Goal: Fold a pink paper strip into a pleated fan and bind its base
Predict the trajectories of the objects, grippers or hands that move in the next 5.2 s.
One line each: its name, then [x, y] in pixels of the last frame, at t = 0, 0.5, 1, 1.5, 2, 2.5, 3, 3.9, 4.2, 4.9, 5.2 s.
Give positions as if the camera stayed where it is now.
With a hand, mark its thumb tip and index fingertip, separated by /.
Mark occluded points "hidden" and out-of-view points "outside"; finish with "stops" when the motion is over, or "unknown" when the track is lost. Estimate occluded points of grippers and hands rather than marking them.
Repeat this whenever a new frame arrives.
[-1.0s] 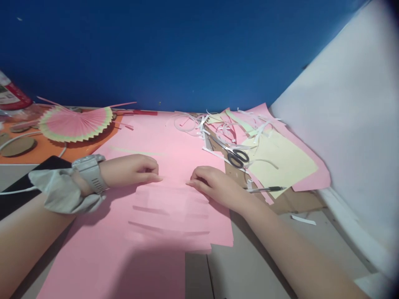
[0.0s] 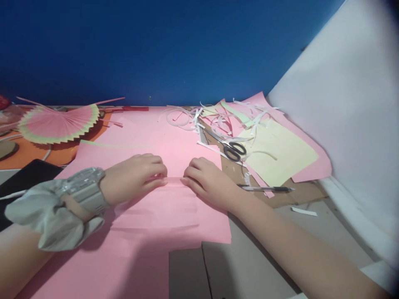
pleated pink paper with yellow-green edges: [156, 214] [165, 208] [165, 208] [165, 207] [166, 206] [165, 201] [184, 212] [196, 217] [196, 219] [195, 221] [195, 222]
left hand: [169, 180]/[164, 182] [167, 173]/[167, 176] [165, 174]/[166, 177] [146, 176]/[143, 177] [141, 177]/[126, 181] [152, 168]/[152, 170] [170, 179]/[168, 180] [166, 178]/[164, 180] [170, 179]/[167, 179] [169, 182]/[170, 185] [166, 184]/[168, 187]
right hand: [184, 179]/[187, 182] [186, 176]/[188, 179] [190, 173]/[191, 178] [196, 173]/[197, 177] [196, 173]/[197, 177] [197, 169]/[195, 172] [188, 175]/[188, 179] [187, 180]/[188, 180] [186, 181]/[188, 183] [186, 181]/[186, 184] [190, 183]/[188, 188]

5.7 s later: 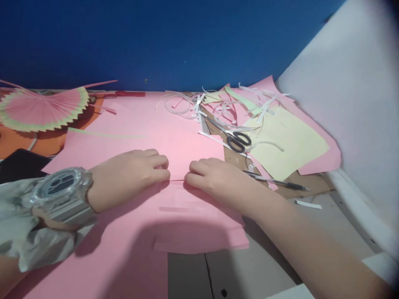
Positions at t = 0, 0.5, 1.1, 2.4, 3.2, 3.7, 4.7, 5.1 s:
pleated pink paper with yellow-green edges: [196, 217] [195, 218] [179, 204] [164, 201] [152, 209] [150, 212] [148, 216] [151, 216]
left hand: [163, 179]/[166, 184] [174, 178]/[172, 179] [159, 168]/[154, 172] [142, 162]/[147, 167] [169, 172]/[169, 173] [164, 176]/[167, 181] [160, 180]/[163, 185] [174, 177]/[164, 180]
right hand: [194, 183]/[196, 186] [189, 179]/[191, 183] [196, 169]/[195, 174] [194, 173]/[186, 175] [187, 170]/[186, 172] [189, 172]/[186, 177] [185, 175]/[186, 175] [183, 176]/[186, 175]

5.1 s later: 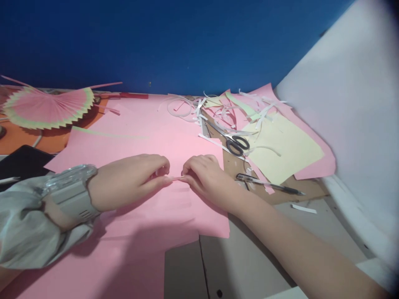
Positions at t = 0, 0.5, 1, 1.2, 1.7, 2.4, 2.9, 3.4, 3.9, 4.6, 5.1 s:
pleated pink paper with yellow-green edges: [150, 215] [149, 212] [153, 214] [153, 215] [151, 209] [161, 194] [160, 181] [163, 178] [175, 165] [172, 140] [166, 143]
left hand: [174, 177]/[164, 180] [176, 179]/[165, 183] [179, 177]/[178, 182] [181, 178]/[178, 185] [173, 174]/[159, 181] [154, 164]/[136, 171] [143, 151]/[128, 157] [137, 150]/[140, 148] [144, 140]/[154, 137] [154, 160]/[152, 161] [156, 168]/[160, 172]
right hand: [182, 177]/[185, 176] [185, 176]/[185, 177] [183, 179]/[184, 180] [183, 180]/[184, 182] [187, 169]/[189, 176] [198, 157]/[199, 166] [207, 153]/[206, 162] [208, 149]/[208, 158] [213, 152]/[208, 150] [191, 164]/[188, 163] [187, 166]/[185, 167]

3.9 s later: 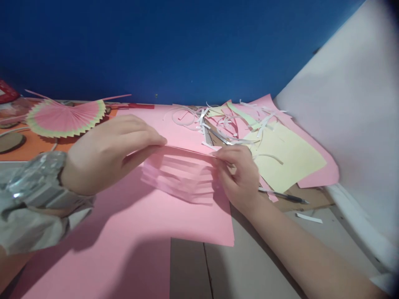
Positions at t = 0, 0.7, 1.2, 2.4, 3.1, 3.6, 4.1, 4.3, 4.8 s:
pleated pink paper with yellow-green edges: [182, 173] [177, 148] [172, 151] [164, 168] stops
left hand: [155, 149]/[163, 146] [161, 167]/[158, 167] [163, 174]/[166, 178] [150, 193]/[152, 196] [145, 189]/[143, 193] [139, 187]/[136, 193] [139, 182]/[139, 182] [138, 181]/[142, 174] [138, 181]/[145, 181]
right hand: [217, 160]/[213, 159] [196, 171]/[192, 170] [192, 173]/[190, 174] [192, 184]/[188, 189] [187, 181]/[195, 185] [188, 176]/[197, 182] [188, 174]/[197, 179] [189, 173]/[194, 175] [189, 188]/[183, 189]

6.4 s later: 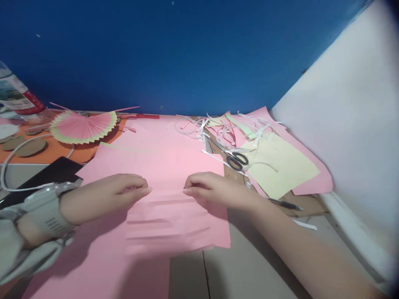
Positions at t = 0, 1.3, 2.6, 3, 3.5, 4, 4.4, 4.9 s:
pleated pink paper with yellow-green edges: [168, 221] [167, 204] [171, 209] [169, 208] [164, 202] [166, 201] [165, 193] [170, 187]
left hand: [150, 192]/[139, 199] [154, 177]/[146, 184] [172, 180]/[171, 184] [166, 180]/[157, 181] [157, 176]/[151, 176] [159, 176]/[154, 176] [155, 171]/[151, 171] [153, 166]/[149, 165]
right hand: [186, 189]/[193, 197] [187, 176]/[191, 184] [183, 181]/[180, 182] [184, 179]/[190, 182] [190, 174]/[192, 179] [190, 175]/[188, 179] [193, 170]/[193, 173] [197, 167]/[195, 169]

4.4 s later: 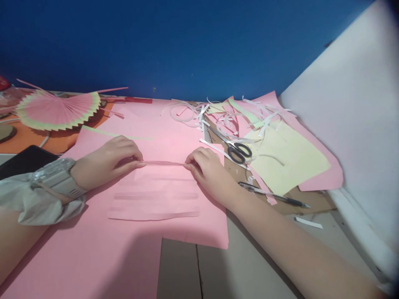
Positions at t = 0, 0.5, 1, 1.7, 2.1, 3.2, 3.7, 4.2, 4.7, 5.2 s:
pleated pink paper with yellow-green edges: [156, 189] [162, 183] [162, 183] [161, 183] [161, 184] [160, 188] [159, 188] [165, 199] [175, 189] [175, 195]
left hand: [145, 164]/[141, 164] [143, 159]/[138, 157] [137, 159]/[139, 158] [139, 158]/[144, 160] [136, 158]/[135, 162] [119, 176]/[135, 164] [118, 181]/[137, 162] [141, 163]/[137, 175] [173, 161]/[169, 169] [187, 172]/[167, 172]
right hand: [189, 163]/[188, 167] [194, 160]/[191, 162] [194, 160]/[191, 162] [192, 163]/[187, 164] [194, 165]/[190, 167] [206, 183]/[191, 165] [205, 179]/[198, 168] [208, 176]/[193, 172] [202, 162]/[196, 161] [196, 167]/[197, 170]

